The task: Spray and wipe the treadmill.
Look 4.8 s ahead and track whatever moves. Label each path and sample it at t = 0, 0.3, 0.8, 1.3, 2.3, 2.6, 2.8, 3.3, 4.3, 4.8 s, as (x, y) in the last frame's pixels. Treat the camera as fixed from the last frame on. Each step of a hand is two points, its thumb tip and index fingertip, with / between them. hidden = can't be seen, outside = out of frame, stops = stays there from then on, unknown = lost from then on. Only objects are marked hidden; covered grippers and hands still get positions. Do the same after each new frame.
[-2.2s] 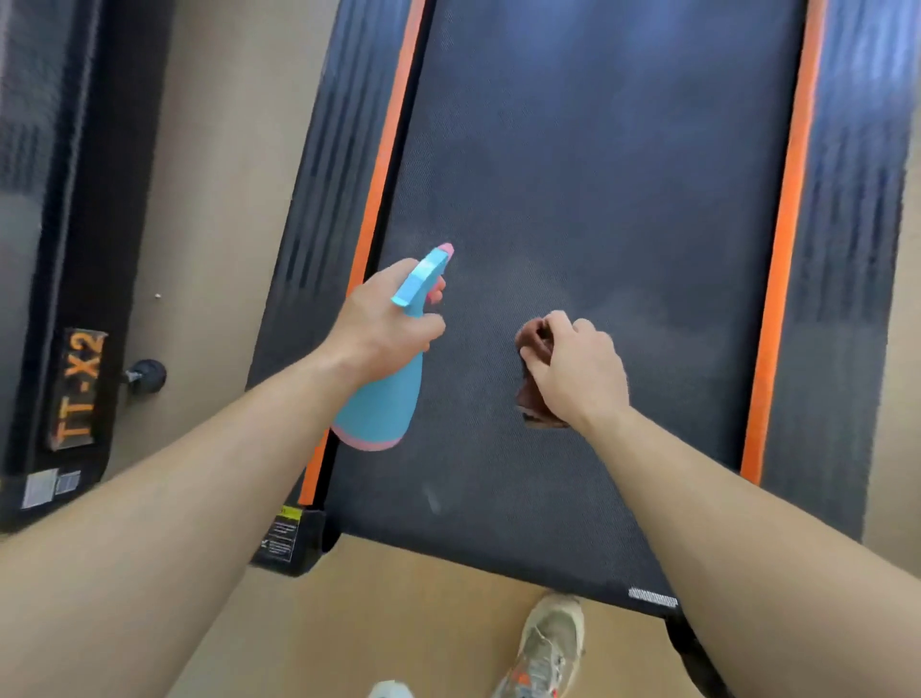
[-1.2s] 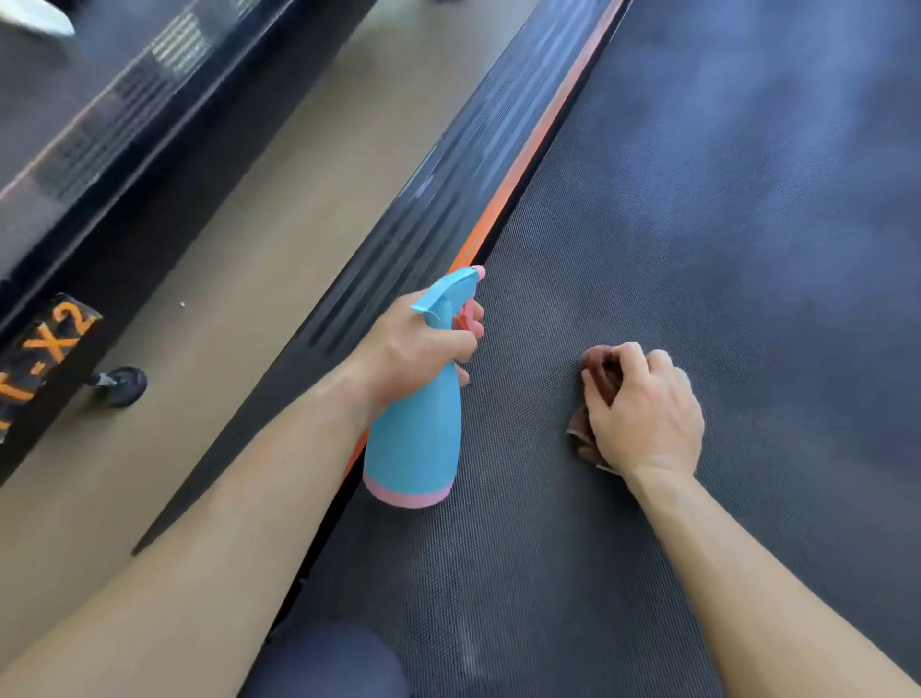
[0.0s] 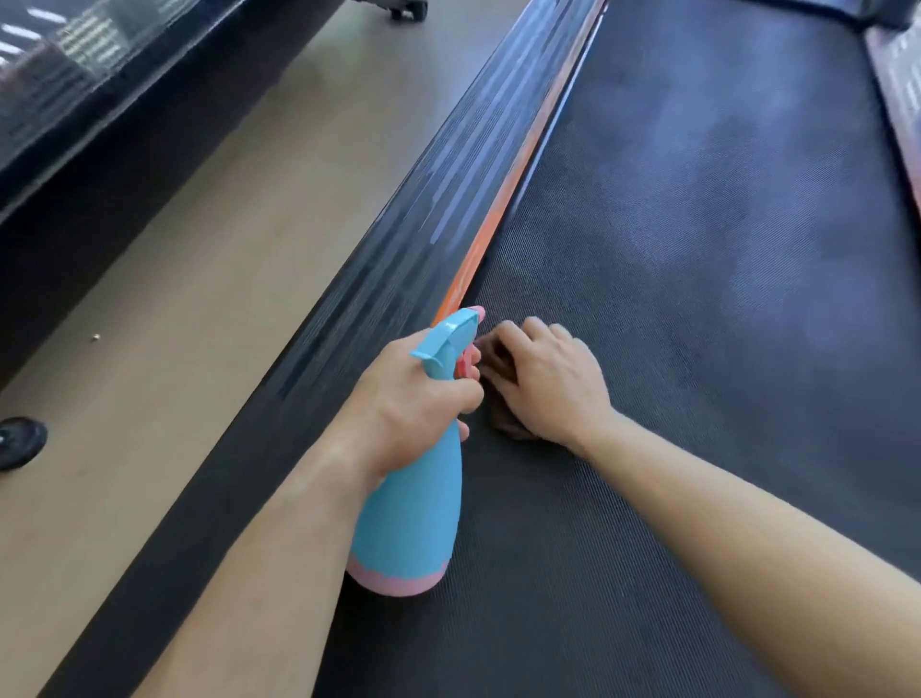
blue and pink spray bottle: (413, 486) (424, 489) (418, 483) (420, 481) (432, 479) (551, 574) (590, 633) (554, 619) (494, 436) (469, 418)
brown cloth: (505, 383) (504, 318) (486, 326) (491, 357) (511, 385) (668, 555) (682, 577) (683, 547) (588, 407) (534, 440)
left hand: (468, 390)/(497, 313) (479, 399)/(502, 345) (461, 391)/(490, 321) (470, 389)/(487, 318) (487, 391)/(512, 325) (618, 474)/(634, 396) (673, 537)/(672, 472) (637, 531)/(638, 516) (541, 353)/(563, 295) (519, 344)/(541, 292)
right hand: (484, 372)/(506, 353) (492, 300)/(511, 285) (477, 310)/(495, 294) (477, 338)/(498, 319) (494, 365)/(517, 347) (669, 540)/(701, 532) (684, 568)/(721, 562) (689, 522)/(718, 517) (579, 385)/(599, 371) (523, 429)/(540, 405)

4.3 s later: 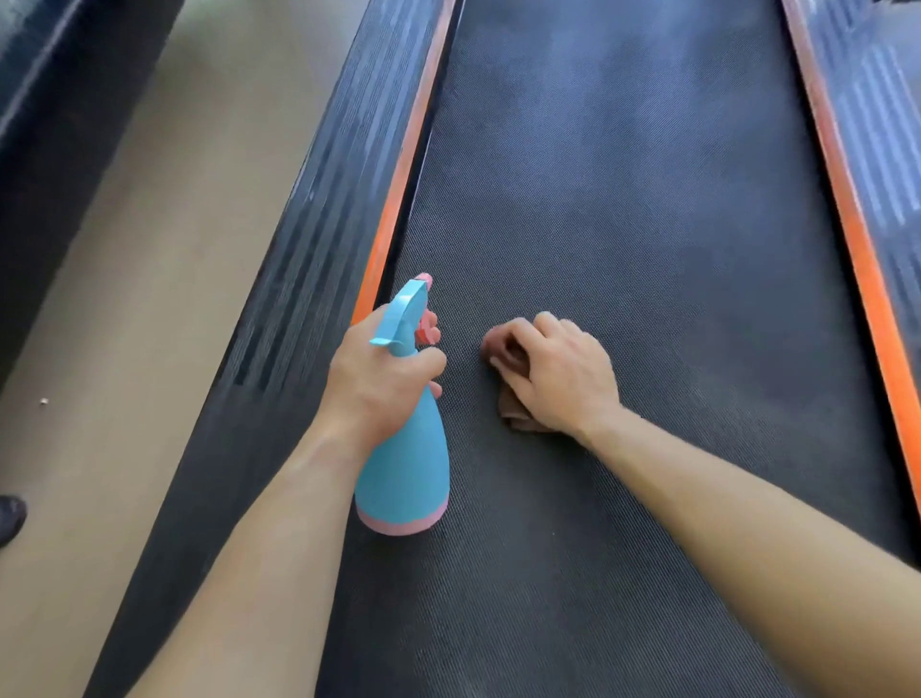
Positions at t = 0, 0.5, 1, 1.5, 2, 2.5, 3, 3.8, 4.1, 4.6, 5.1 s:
blue and pink spray bottle: (406, 440) (374, 434) (321, 411) (330, 435) (529, 498) (624, 561) (589, 545) (595, 511) (643, 532) (695, 511) (711, 494)
brown cloth: (511, 379) (463, 422) (414, 394) (439, 430) (643, 543) (695, 589) (739, 408) (680, 496) (726, 445) (775, 466) (809, 474)
left hand: (437, 353)/(445, 294) (408, 354)/(418, 301) (325, 333)/(338, 295) (350, 352)/(364, 310) (609, 440)/(622, 399) (722, 524)/(726, 507) (683, 505)/(698, 463) (679, 449)/(707, 417) (732, 468)/(766, 427) (824, 468)/(804, 420) (831, 463)/(815, 441)
right hand: (498, 361)/(516, 342) (452, 414)/(464, 388) (403, 383)/(416, 356) (422, 424)/(434, 393) (648, 527)/(677, 515) (696, 583)/(736, 576) (747, 386)/(771, 375) (671, 474)/(683, 448) (732, 428)/(753, 414) (790, 442)/(814, 430) (838, 465)/(859, 463)

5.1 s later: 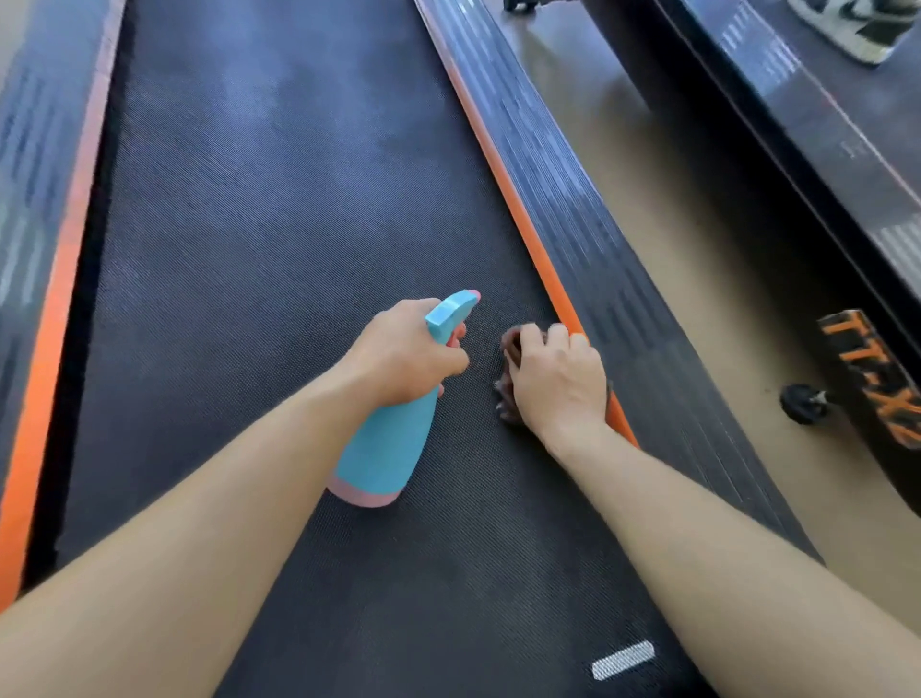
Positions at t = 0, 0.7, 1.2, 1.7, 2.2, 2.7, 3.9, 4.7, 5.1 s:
blue and pink spray bottle: (391, 423) (370, 451) (319, 512) (319, 497) (302, 478) (323, 479) (233, 466) (169, 460) (124, 486)
brown cloth: (512, 376) (489, 440) (469, 415) (476, 385) (495, 376) (508, 385) (401, 434) (319, 446) (299, 395)
left hand: (458, 359)/(464, 347) (427, 381)/(439, 349) (377, 428)/(396, 392) (384, 419)/(404, 377) (364, 397)/(383, 357) (385, 401)/(409, 364) (288, 391)/(309, 368) (214, 379)/(239, 347) (158, 397)/(187, 365)
right hand: (527, 360)/(539, 352) (490, 427)/(507, 402) (465, 393)/(486, 373) (473, 360)/(496, 347) (496, 347)/(520, 340) (514, 362)/(538, 352) (388, 413)/(405, 392) (312, 425)/(325, 402) (286, 377)/(308, 357)

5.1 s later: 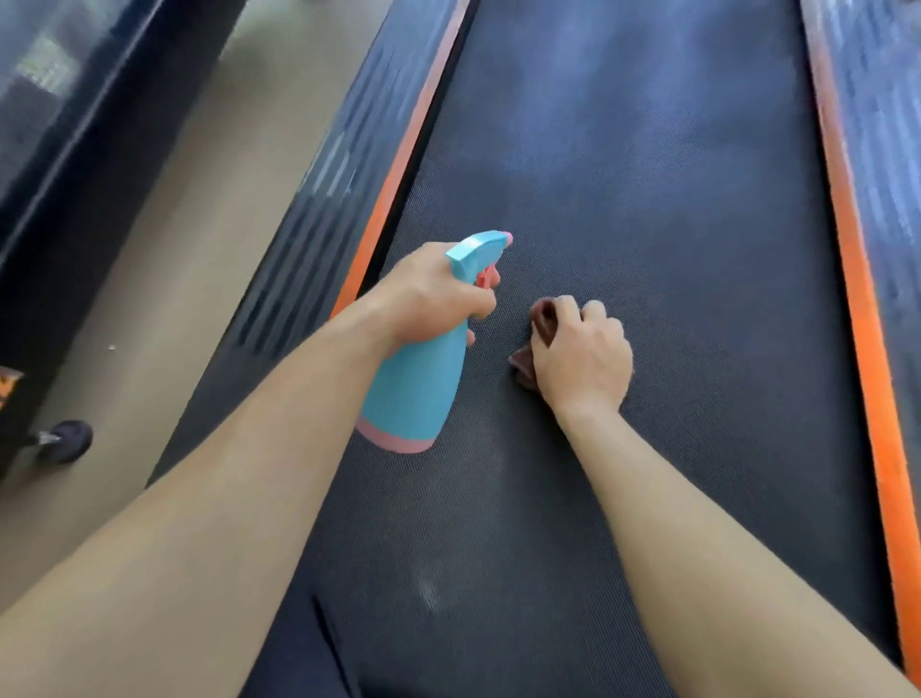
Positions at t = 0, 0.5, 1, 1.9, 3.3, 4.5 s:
blue and pink spray bottle: (422, 367) (329, 600) outside outside (245, 695) outside
brown cloth: (537, 347) (497, 481) (504, 656) (480, 591) (364, 521) (397, 445)
left hand: (477, 309)/(490, 289) (381, 507)/(407, 420) (337, 675)/(365, 585) (328, 664)/(353, 575) (263, 586)/(264, 510) (267, 605)/(273, 524)
right hand: (535, 327)/(558, 316) (492, 466)/(511, 445) (497, 626)/(517, 597) (460, 554)/(496, 542) (338, 497)/(366, 472) (371, 426)/(396, 402)

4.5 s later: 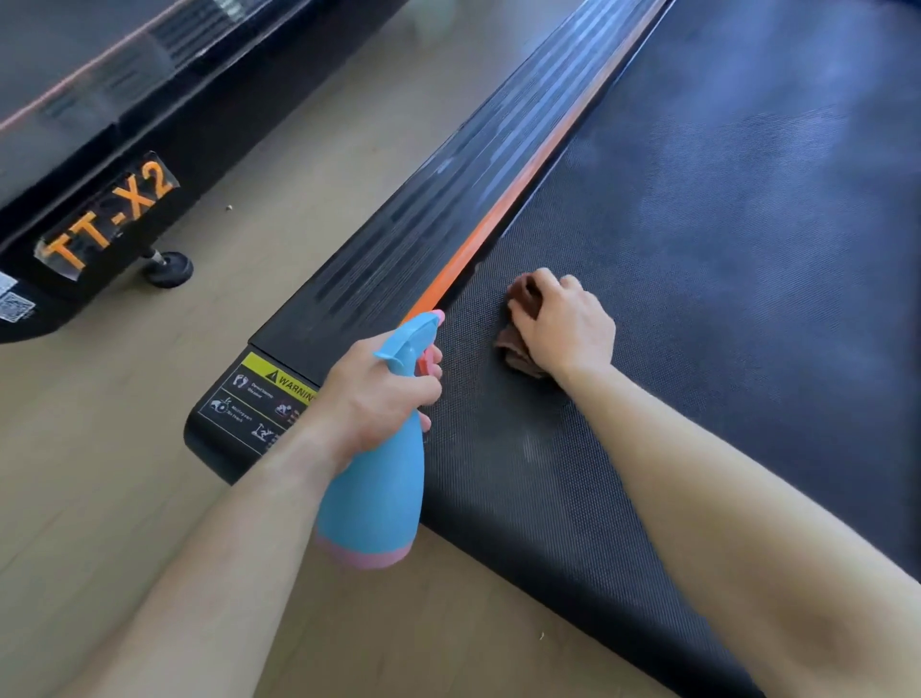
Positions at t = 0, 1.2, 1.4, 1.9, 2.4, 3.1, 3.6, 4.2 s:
blue and pink spray bottle: (380, 468) (344, 518) (337, 526) (317, 522) (307, 521) (274, 633) (226, 598) (236, 570)
brown cloth: (522, 328) (500, 447) (497, 354) (454, 355) (434, 366) (474, 531) (450, 385) (425, 388)
left hand: (425, 383)/(450, 319) (411, 432)/(438, 367) (394, 438)/(430, 372) (378, 435)/(412, 373) (369, 433)/(400, 392) (345, 552)/(368, 524) (300, 505)/(348, 439) (303, 469)/(343, 421)
right hand: (511, 301)/(533, 292) (481, 424)/(505, 409) (486, 325)/(510, 319) (442, 327)/(466, 317) (423, 334)/(453, 331) (468, 499)/(499, 496) (439, 350)/(470, 345) (413, 357)/(439, 346)

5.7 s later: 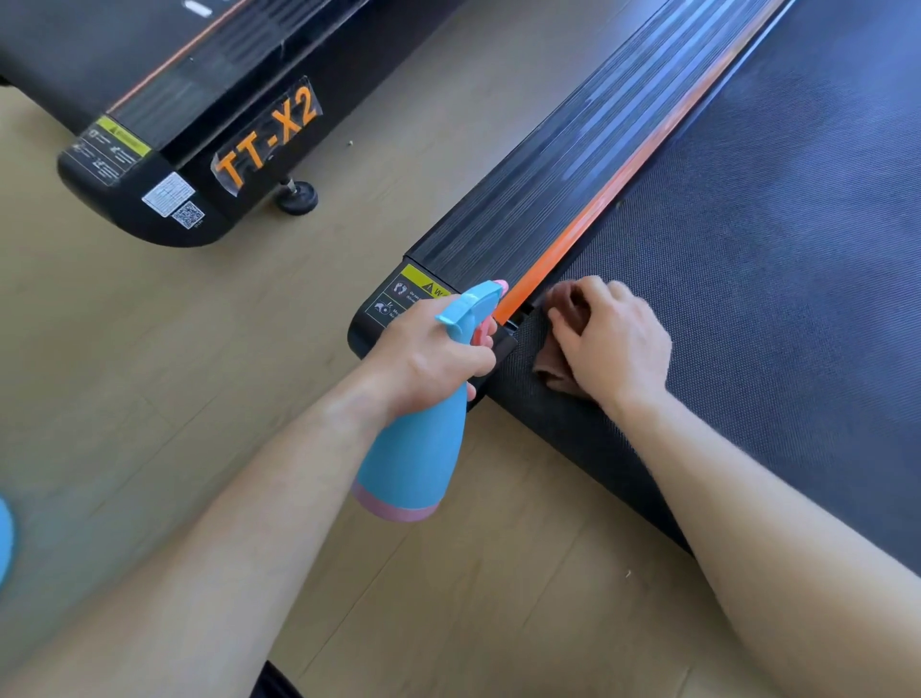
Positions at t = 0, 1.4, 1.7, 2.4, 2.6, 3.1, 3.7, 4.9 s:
blue and pink spray bottle: (419, 430) (468, 426) (521, 411) (732, 542) (784, 617) (714, 626) (690, 546) (668, 451)
brown cloth: (561, 341) (589, 283) (619, 426) (866, 621) (887, 656) (868, 634) (901, 458) (757, 464)
left hand: (473, 352)/(510, 292) (531, 359)/(558, 316) (588, 348)/(608, 313) (819, 496)/(860, 462) (916, 605)/(910, 561) (824, 619)/(822, 591) (764, 515)/(825, 470) (730, 404)/(776, 357)
right hand: (551, 313)/(575, 305) (581, 250)/(603, 246) (612, 403)/(626, 384) (867, 590)/(896, 591) (896, 625)/outside (882, 605)/outside (920, 426)/outside (743, 433)/(770, 432)

